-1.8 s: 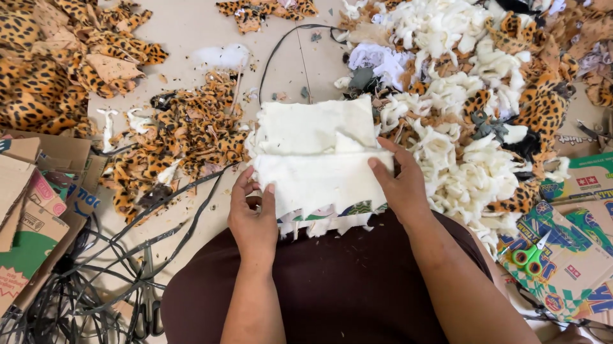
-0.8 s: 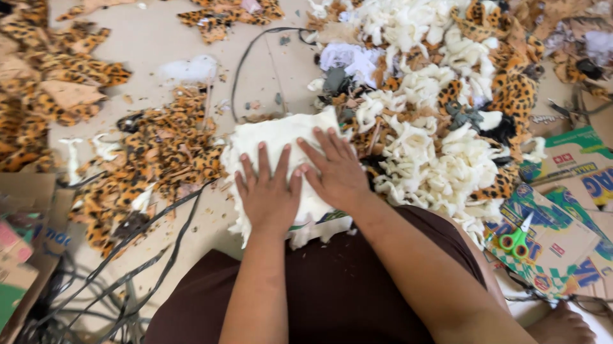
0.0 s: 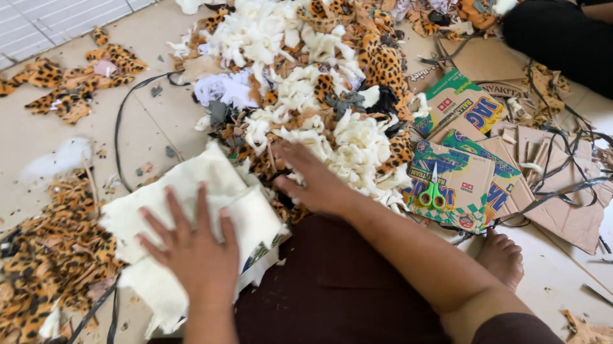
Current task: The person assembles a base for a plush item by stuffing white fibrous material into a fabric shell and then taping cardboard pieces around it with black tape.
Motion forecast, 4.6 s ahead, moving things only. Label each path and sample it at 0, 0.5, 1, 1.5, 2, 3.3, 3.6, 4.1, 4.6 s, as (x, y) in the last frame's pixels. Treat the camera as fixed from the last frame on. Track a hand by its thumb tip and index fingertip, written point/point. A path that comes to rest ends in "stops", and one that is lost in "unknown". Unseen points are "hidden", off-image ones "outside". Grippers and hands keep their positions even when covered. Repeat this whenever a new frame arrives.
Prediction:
small white fleece piece: (369, 97) (368, 98) (383, 98) (419, 153) stops
large clump of white fleece scraps: (359, 148) (359, 148) (361, 147) (299, 116) (358, 121) (331, 114) (341, 117) (378, 64) (387, 85)
left hand: (224, 210)/(200, 182) (383, 152)/(366, 127) (353, 163)/(341, 137) (309, 143)/(288, 142) (329, 153)/(314, 143) (338, 158)/(324, 151) (331, 156)/(323, 153) (333, 151)/(315, 125) (351, 112)/(347, 102)
right hand: (275, 180)/(270, 147) (379, 103)/(379, 87) (396, 93)/(396, 82) (316, 145)/(305, 130) (376, 135)/(373, 100) (361, 169)/(354, 157) (369, 130)/(371, 123) (399, 67)/(405, 46) (417, 73)/(427, 58)

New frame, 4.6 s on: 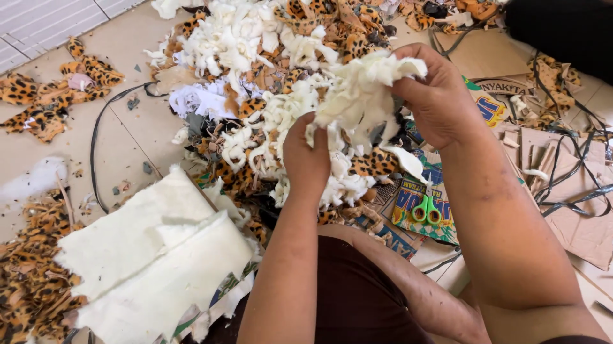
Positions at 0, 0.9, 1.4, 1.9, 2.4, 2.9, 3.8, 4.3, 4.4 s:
large clump of white fleece scraps: (362, 94) (362, 66) (301, 122) (170, 222) (141, 215) (160, 233) (170, 234) (184, 231) (184, 231)
left hand: (320, 127)/(316, 114) (364, 147)/(354, 128) (321, 227)/(294, 196) unknown
right hand: (386, 84)/(396, 67) (371, 53)/(378, 23) (294, 64)/(297, 53) (157, 207)/(142, 197) (92, 196)/(105, 183) (159, 213)/(135, 186) (197, 230)/(192, 212) (168, 246)/(158, 216) (166, 243)/(161, 213)

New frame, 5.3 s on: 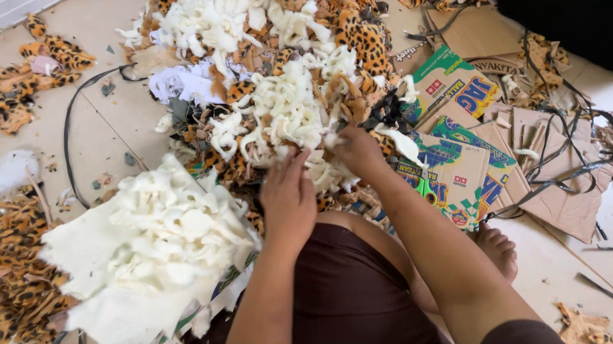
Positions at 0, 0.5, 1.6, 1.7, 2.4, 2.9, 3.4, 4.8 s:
small white fleece piece: (403, 144) (403, 144) (392, 131) (400, 118) (323, 183) (335, 177) (306, 149) (39, 319)
small clump of white fleece scraps: (330, 167) (347, 156) (346, 143) (346, 143) (349, 146) (385, 102) (328, 156) outside
left hand: (304, 172)/(308, 146) (331, 145)/(324, 141) (316, 159)/(304, 144) (331, 160)/(315, 137) (300, 162)/(302, 151) (316, 161)/(318, 151) (326, 141)/(335, 131) outside
right hand: (339, 151)/(339, 137) (347, 140)/(336, 132) (398, 139)/(398, 130) (402, 126)/(401, 117) (366, 150)/(361, 137) (414, 90)/(414, 79) (339, 140)/(329, 124) (65, 234)/(49, 231)

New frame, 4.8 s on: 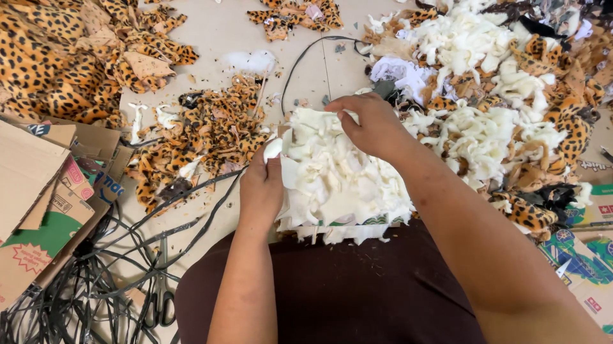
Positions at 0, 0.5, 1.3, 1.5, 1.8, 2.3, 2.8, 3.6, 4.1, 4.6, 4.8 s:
small white fleece piece: (278, 158) (324, 159) (335, 205) (336, 201) (347, 200) stops
small clump of white fleece scraps: (314, 139) (295, 136) (295, 136) (295, 136) (317, 136) (314, 144) stops
stringy clump of white fleece scraps: (482, 139) (482, 139) (482, 139) (482, 139) (482, 139) (482, 139) (482, 139) (483, 140) (594, 158) (591, 174) (567, 168)
left hand: (276, 155)/(275, 141) (289, 169)/(293, 144) (312, 205)/(305, 196) (304, 184)/(294, 175) (314, 151)/(310, 146) (307, 157)/(312, 125) (333, 155)/(326, 133) (434, 162)/(439, 131) (501, 195)/(494, 168) (514, 161)/(512, 145) (478, 149)/(492, 134)
right hand: (340, 118)/(329, 111) (358, 159)/(354, 154) (355, 199)/(350, 188) (365, 185)/(366, 172) (348, 148)/(348, 126) (397, 116)/(370, 95) (338, 153)/(338, 134) (475, 167)/(485, 146) outside outside outside

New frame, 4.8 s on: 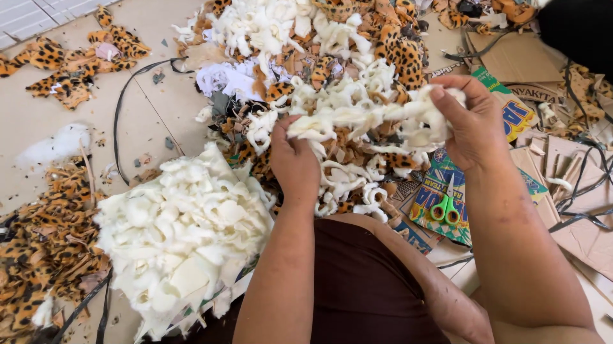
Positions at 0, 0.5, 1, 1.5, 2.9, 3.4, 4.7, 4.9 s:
stringy clump of white fleece scraps: (378, 119) (349, 160) (373, 130) (406, 78) (185, 233) (186, 218) stops
left hand: (297, 141)/(300, 120) (288, 153)/(299, 128) (311, 162)/(315, 137) (364, 190)/(326, 143) outside/(73, 307) (171, 254)/(144, 234) (207, 225)/(184, 202) (204, 231)/(180, 202)
right hand: (433, 91)/(439, 85) (407, 149)/(389, 135) (417, 97)/(419, 88) (438, 27)/(428, 31) (217, 221)/(196, 204) (175, 244)/(159, 222) (211, 203)/(218, 181) (210, 211)/(219, 177)

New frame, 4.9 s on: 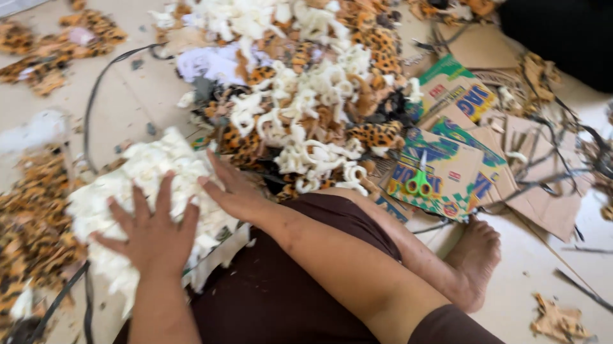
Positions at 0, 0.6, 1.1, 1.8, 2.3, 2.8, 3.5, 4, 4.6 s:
green-handled scissors: (420, 180) (420, 180) (424, 181) (441, 203) (546, 188) (481, 194) (461, 180) (447, 171) (447, 171)
Jaguar-print cardboard piece with green checks: (436, 177) (436, 177) (442, 168) (398, 116) (414, 120) (403, 121) stops
brown cardboard piece with blue GT HB lettering: (393, 201) (393, 201) (404, 193) (417, 184) (506, 168) (458, 142) (469, 132) (267, 182) (163, 214)
left hand: (194, 202)/(168, 176) (416, 167)/(407, 160) (415, 182)/(398, 175) (397, 164)/(375, 157) (403, 166)/(395, 171) (416, 143)/(406, 138) (403, 123)/(402, 120) (217, 206)/(174, 186) (194, 200)/(164, 175)
right hand: (200, 180)/(206, 152) (444, 194)/(451, 178) (415, 186)/(429, 173) (432, 200)/(437, 206) (523, 177)/(528, 180) (498, 165)/(499, 169) (533, 124)/(540, 120) (345, 164)/(340, 147) (231, 191)/(223, 161)

